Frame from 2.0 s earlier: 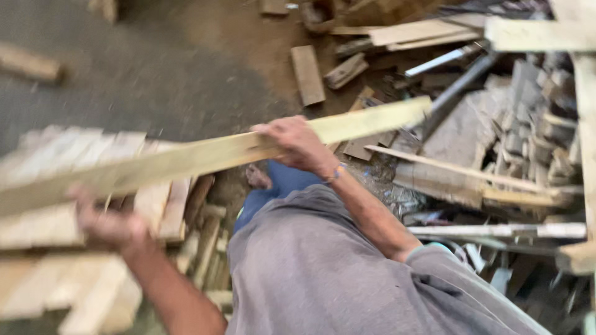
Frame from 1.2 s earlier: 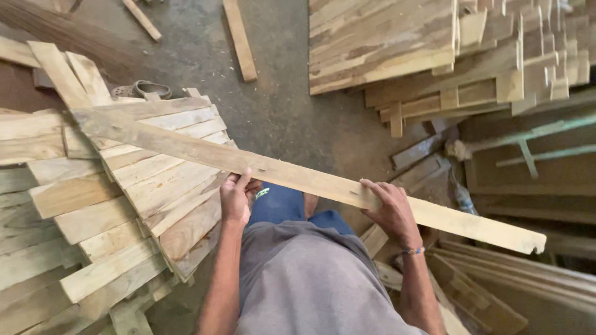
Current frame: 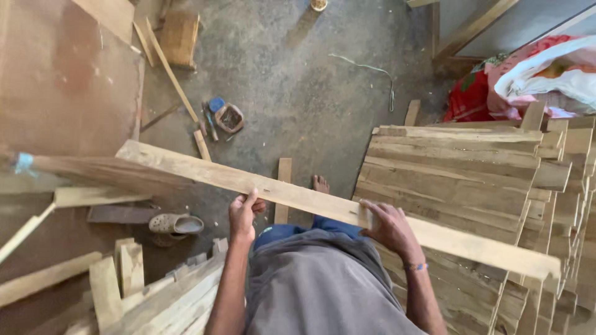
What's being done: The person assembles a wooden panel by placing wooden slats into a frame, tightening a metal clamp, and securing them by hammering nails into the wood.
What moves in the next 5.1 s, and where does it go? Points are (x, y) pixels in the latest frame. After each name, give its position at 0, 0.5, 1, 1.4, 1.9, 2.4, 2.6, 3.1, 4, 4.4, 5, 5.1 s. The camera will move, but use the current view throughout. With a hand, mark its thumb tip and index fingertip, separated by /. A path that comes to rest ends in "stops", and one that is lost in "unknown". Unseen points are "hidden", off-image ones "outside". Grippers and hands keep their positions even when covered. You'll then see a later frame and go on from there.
long pale wooden slat: (328, 206) (325, 100) outside outside outside outside outside outside outside outside stops
left hand: (255, 190)/(259, 192) (257, 98)/(261, 104) outside outside outside outside outside outside outside outside outside outside
right hand: (361, 233)/(362, 200) (361, 116)/(360, 87) outside outside outside outside outside outside outside outside outside outside

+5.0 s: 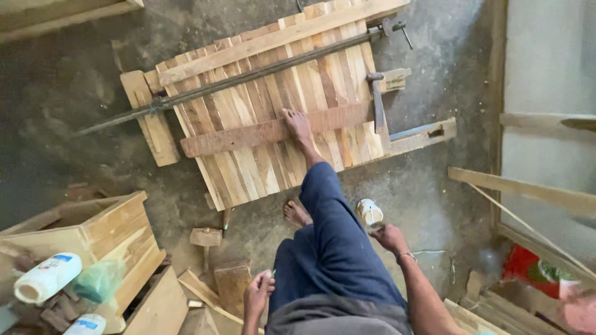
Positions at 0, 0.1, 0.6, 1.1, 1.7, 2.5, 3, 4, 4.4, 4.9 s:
left hand: (270, 271)/(272, 271) (264, 280)/(268, 283) (274, 322)/(275, 319) outside/(300, 334) outside outside outside outside stops
right hand: (364, 231)/(371, 223) (364, 241)/(370, 235) (387, 314)/(387, 304) (422, 312)/(421, 303) (409, 332)/(409, 321) outside outside (436, 334)/(433, 322) (433, 331)/(431, 319) (433, 329)/(430, 318)

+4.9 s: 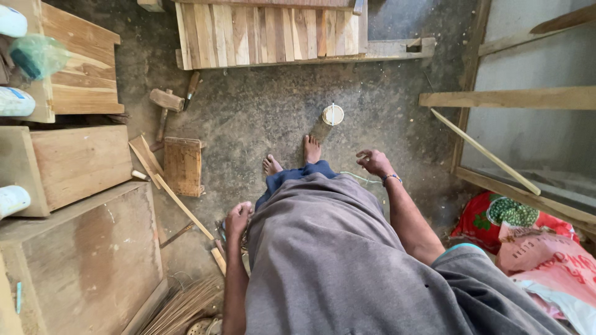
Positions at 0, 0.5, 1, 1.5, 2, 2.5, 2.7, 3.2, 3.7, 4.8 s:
left hand: (249, 201)/(249, 203) (253, 203)/(252, 203) (255, 216)/(254, 212) (248, 226)/(248, 227) (250, 258)/(250, 257) (252, 262)/(255, 263) (255, 264)/(256, 268) (274, 283)/(277, 281) (275, 288)/(272, 285) (276, 289)/(271, 297)
right hand: (355, 161)/(356, 154) (356, 157)/(356, 151) (355, 160)/(355, 153) (343, 171)/(343, 163) (334, 208)/(331, 200) (321, 203)/(318, 194) (315, 201)/(312, 192) (262, 178)/(259, 173) (253, 209)/(254, 207) (220, 222)/(220, 222)

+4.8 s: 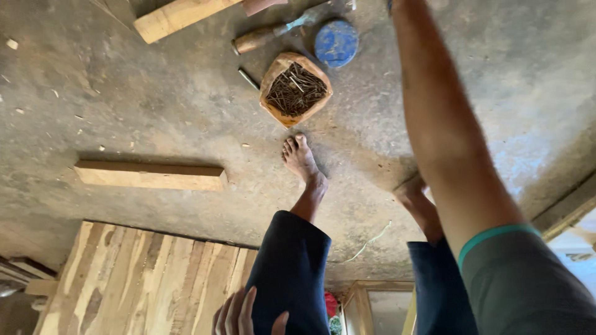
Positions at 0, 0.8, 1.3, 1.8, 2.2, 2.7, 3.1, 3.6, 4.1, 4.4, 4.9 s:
orange plastic tub of nails: (295, 89) (295, 89) (295, 89) (295, 89) (295, 89) (295, 89) (295, 89) (293, 90) (336, 112) outside outside
left hand: (283, 308)/(248, 288) (300, 320)/(264, 303) outside/(295, 316) outside outside outside outside/(312, 325) (303, 326)/(260, 300) outside/(290, 311) outside unknown

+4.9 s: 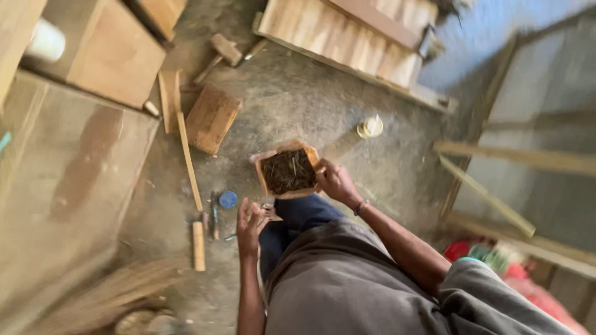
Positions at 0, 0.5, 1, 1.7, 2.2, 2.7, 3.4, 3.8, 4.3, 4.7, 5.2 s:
orange plastic tub of nails: (288, 170) (326, 177) (303, 131) (319, 4) outside outside outside outside stops
left hand: (258, 210)/(246, 201) (311, 193)/(307, 180) (299, 153)/(290, 143) (303, 28)/(302, 27) outside outside outside outside outside outside outside
right hand: (320, 170)/(317, 167) (355, 183)/(355, 176) (412, 156)/(412, 150) (416, 111)/(414, 112) (426, 72)/(423, 78) outside (434, 33)/(438, 37) (425, 24)/(430, 28) (426, 25)/(430, 29) (422, 33)/(426, 37) (422, 39)/(426, 43)

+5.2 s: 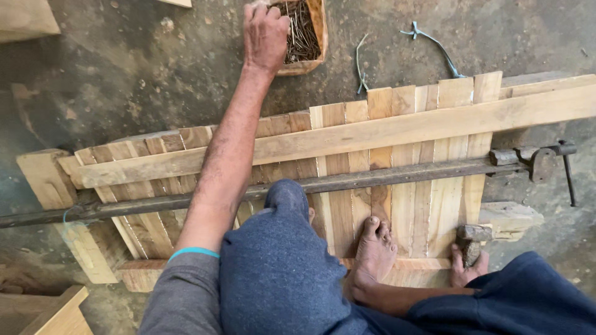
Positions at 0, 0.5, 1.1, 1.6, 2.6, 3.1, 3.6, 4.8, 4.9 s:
long pale wooden slat: (361, 135) (361, 135) (361, 135) (361, 135) (361, 135) (361, 135) (354, 133) (346, 134) (343, 137)
metal-headed hammer: (472, 246) (471, 245) (472, 245) (471, 245) (479, 248) (487, 220) (540, 199) (531, 152) (507, 150)
right hand: (457, 244)/(469, 243) (453, 247)/(465, 245) (456, 246)/(467, 242) (457, 248)/(468, 241) (499, 261)/(515, 248) (469, 247)/(473, 236) (515, 222)/(559, 215) (504, 178)/(547, 158) (501, 182)/(542, 160)

